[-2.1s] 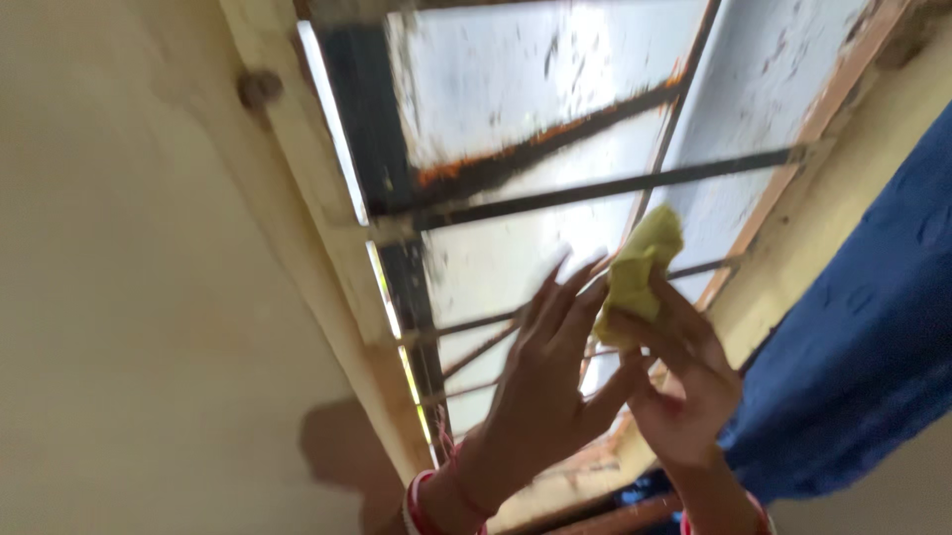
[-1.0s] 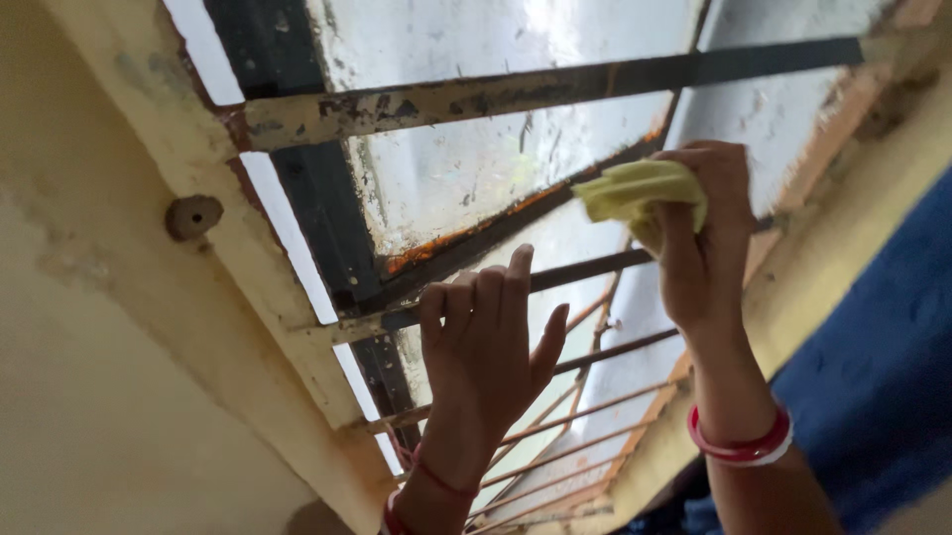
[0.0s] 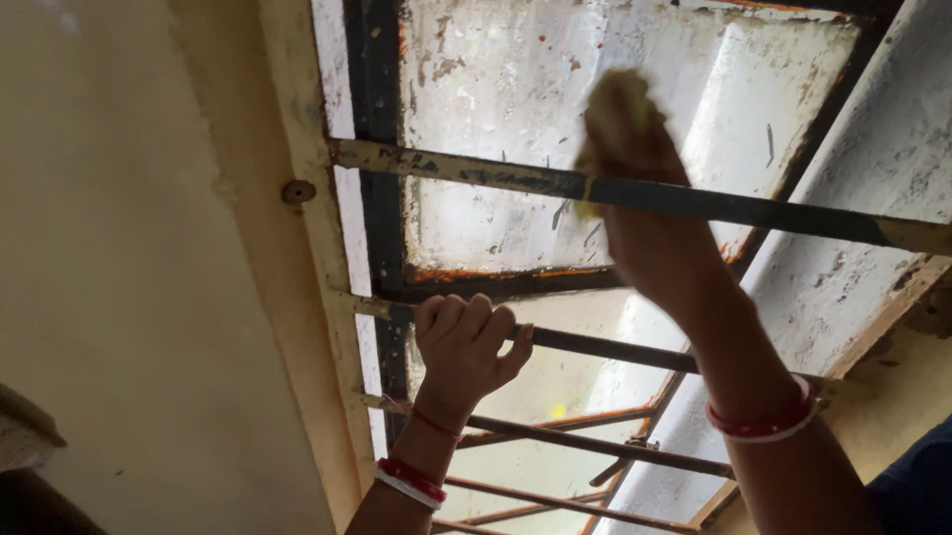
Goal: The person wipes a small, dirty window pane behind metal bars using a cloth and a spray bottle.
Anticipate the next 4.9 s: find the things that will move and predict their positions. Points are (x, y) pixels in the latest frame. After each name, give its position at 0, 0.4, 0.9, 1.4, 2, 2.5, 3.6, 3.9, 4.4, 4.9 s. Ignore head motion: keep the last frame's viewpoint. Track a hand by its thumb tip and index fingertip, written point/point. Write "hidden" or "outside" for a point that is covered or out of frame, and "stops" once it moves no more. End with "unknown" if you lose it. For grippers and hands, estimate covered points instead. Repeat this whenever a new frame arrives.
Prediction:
yellow cloth: (617, 131) (713, 99) (609, 58) (719, 17) (763, 64) (745, 71) (727, 58) (586, 39) outside outside
left hand: (525, 317)/(502, 325) (560, 283)/(563, 253) (567, 269)/(560, 160) (565, 260)/(538, 146) (566, 260)/(539, 145) (567, 260)/(535, 144) (564, 261)/(534, 148) (566, 263)/(536, 148) (562, 262)/(537, 151) (560, 257)/(532, 145)
right hand: (603, 190)/(610, 121) (716, 110)/(719, 57) (578, 131)/(576, 59) (677, 67)/outside (742, 92)/(765, 24) (735, 94)/(745, 27) (695, 94)/(720, 32) (586, 108)/(548, 40) (566, 82)/(511, 1) (568, 64)/outside

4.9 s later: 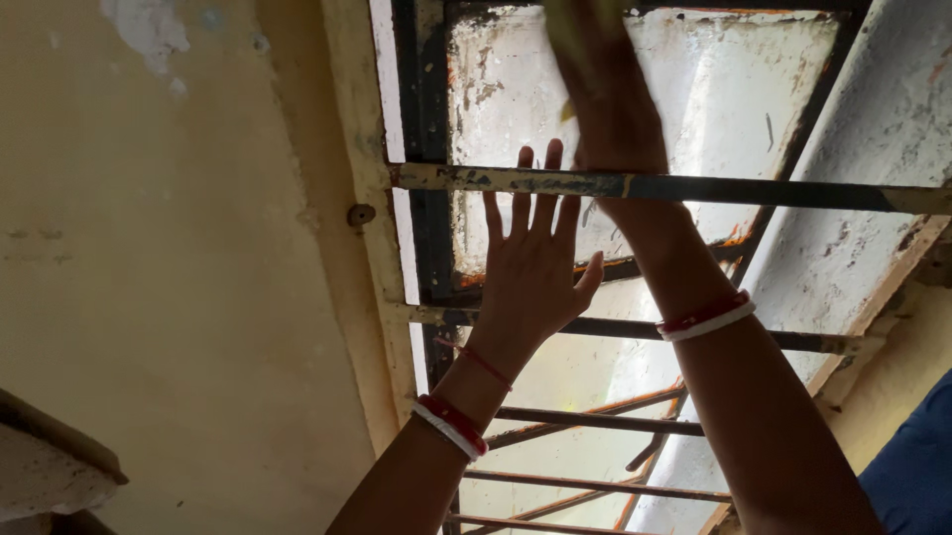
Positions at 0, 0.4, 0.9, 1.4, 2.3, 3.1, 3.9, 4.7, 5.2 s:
yellow cloth: (577, 37) (613, 157) (531, 99) (460, 102) (476, 21) (644, 19) outside outside (644, 2)
left hand: (600, 254)/(573, 163) (597, 271)/(598, 231) (559, 213)/(503, 127) (552, 213)/(503, 152) (557, 212)/(502, 150) (649, 116)/outside (640, 135)/outside (637, 129)/outside (634, 126)/outside
right hand: (594, 98)/(555, 42) (600, 210)/(588, 152) (550, 164)/(514, 59) (517, 138)/(444, 118) (516, 68)/(458, 28) (669, 41)/outside (707, 4)/outside outside (654, 22)/outside

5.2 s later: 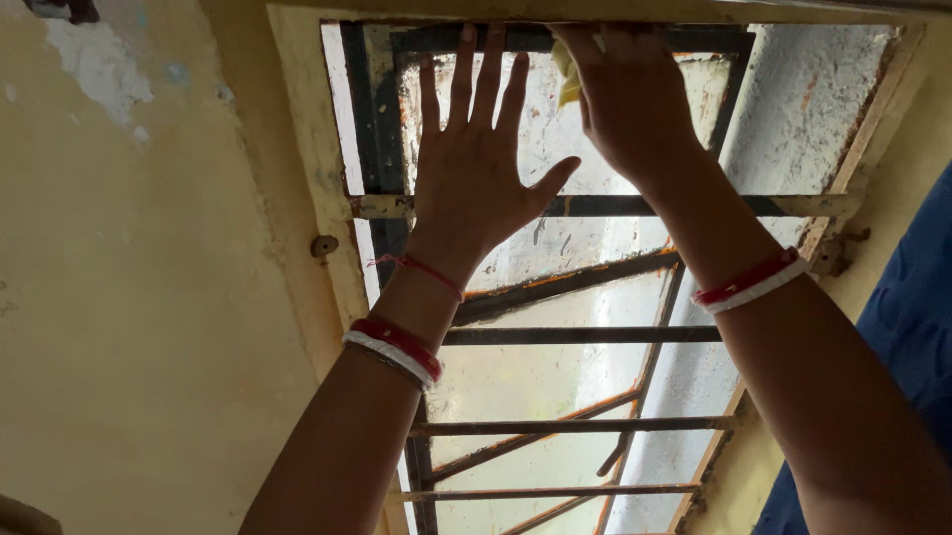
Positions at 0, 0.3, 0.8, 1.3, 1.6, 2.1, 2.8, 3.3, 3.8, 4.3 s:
yellow cloth: (573, 67) (663, 53) (612, 42) (554, 68) (663, 34) (658, 39) (747, 56) (729, 48) (723, 45) (712, 41)
left hand: (578, 157)/(520, 50) (579, 157)/(523, 51) (577, 150)/(520, 40) (573, 141)/(521, 31) (575, 137)/(520, 27) (574, 137)/(523, 31) (570, 142)/(531, 43) (643, 146)/(612, 43) (670, 136)/(623, 45) (668, 139)/(622, 53)
right hand: (582, 82)/(565, 26) (669, 47)/(680, 44) (633, 77)/(622, 53) (572, 79)/(557, 6) (684, 34)/outside (665, 37)/(652, 5) (764, 46)/outside (756, 25)/outside (748, 41)/(742, 7) (733, 44)/(714, 8)

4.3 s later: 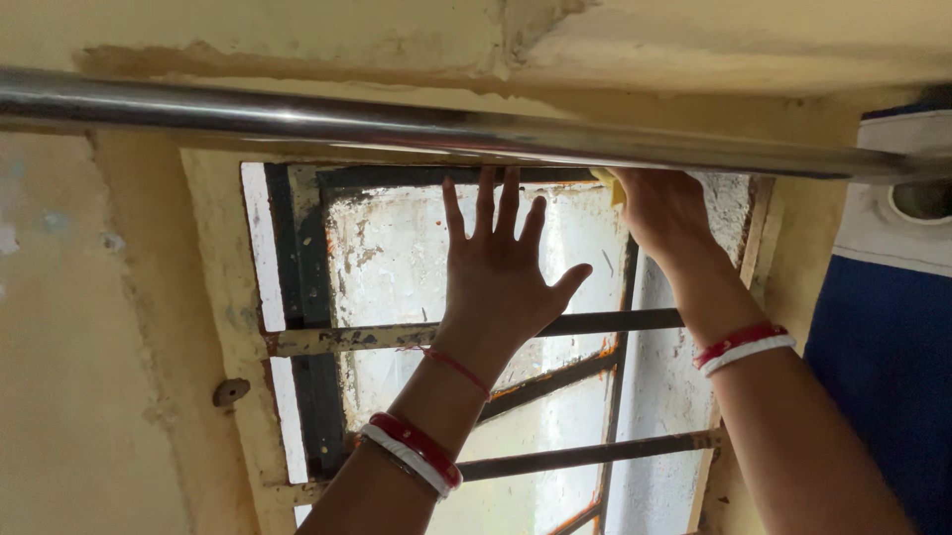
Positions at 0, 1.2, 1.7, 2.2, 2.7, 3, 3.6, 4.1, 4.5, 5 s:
yellow cloth: (610, 181) (638, 185) (645, 187) (622, 190) (642, 184) (615, 185) (615, 211) (603, 258) (591, 277) (524, 241)
left hand: (588, 268)/(537, 194) (583, 273)/(533, 204) (578, 269)/(528, 204) (575, 271)/(526, 204) (576, 270)/(527, 206) (574, 270)/(527, 205) (569, 266)/(524, 197) (550, 252)/(528, 231) (551, 245)/(517, 250) (519, 268)/(487, 241)
right hand: (627, 184)/(607, 156) (649, 185)/(665, 176) (660, 177)/(681, 186) (630, 173)/(643, 161) (660, 174)/(673, 165) (633, 167)/(631, 173) (653, 172)/(626, 179) (635, 238)/(610, 205) (646, 284)/(607, 288) (536, 230)/(543, 216)

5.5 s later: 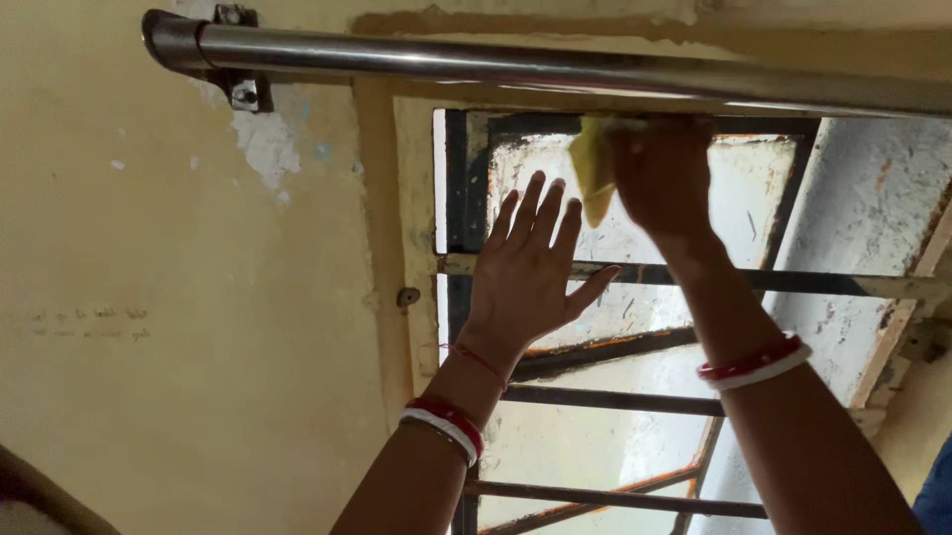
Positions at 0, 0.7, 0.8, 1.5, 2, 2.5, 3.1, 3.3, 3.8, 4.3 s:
yellow cloth: (595, 163) (575, 135) (598, 131) (676, 156) (674, 153) (667, 159) (518, 160) (466, 168) (443, 240) (440, 256)
left hand: (615, 264)/(571, 200) (610, 262)/(574, 199) (614, 266)/(572, 203) (642, 196)/(579, 103) (637, 190)/(572, 92) (631, 202)/(567, 101) (570, 256)/(551, 229) (556, 267)/(543, 236) (491, 384)/(485, 365) (479, 391)/(476, 367)
right hand: (610, 129)/(636, 103) (586, 164)/(588, 110) (618, 164)/(618, 108) (678, 153)/(692, 127) (681, 159)/(692, 122) (672, 167)/(673, 124) (548, 199)/(519, 149) (506, 199)/(468, 163) (468, 271)/(437, 258) (488, 265)/(440, 263)

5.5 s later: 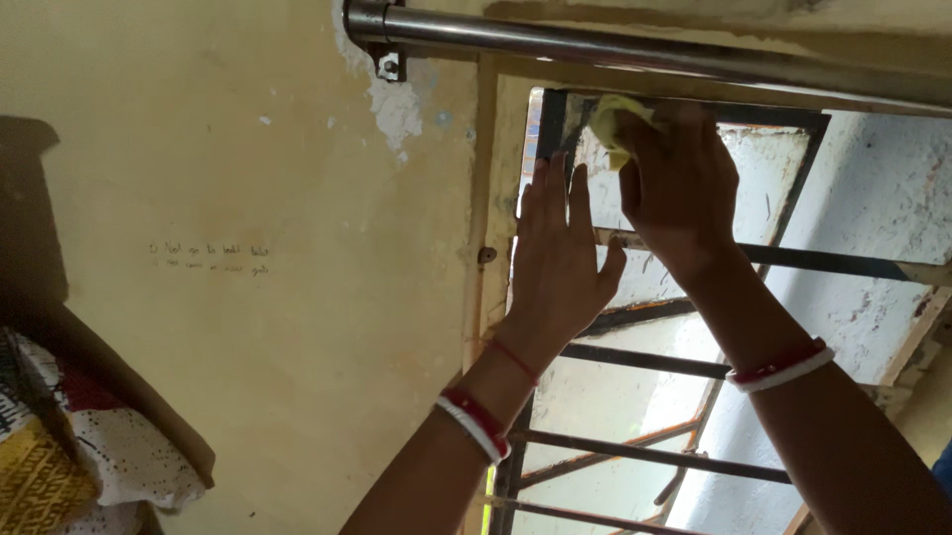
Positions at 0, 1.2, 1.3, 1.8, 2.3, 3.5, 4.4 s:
yellow cloth: (619, 128) (557, 208) (560, 212) (566, 148) (564, 133) (599, 167) (559, 135)
left hand: (614, 241)/(577, 171) (632, 250)/(593, 193) (630, 257)/(593, 198) (628, 253)/(583, 192) (623, 253)/(593, 205) (626, 258)/(572, 204) (583, 387)/(550, 327)
right hand: (627, 160)/(617, 131) (552, 196)/(556, 156) (553, 217)/(559, 180) (554, 170)/(561, 131) (561, 159)/(562, 104) (609, 191)/(595, 153) (545, 150)/(559, 145)

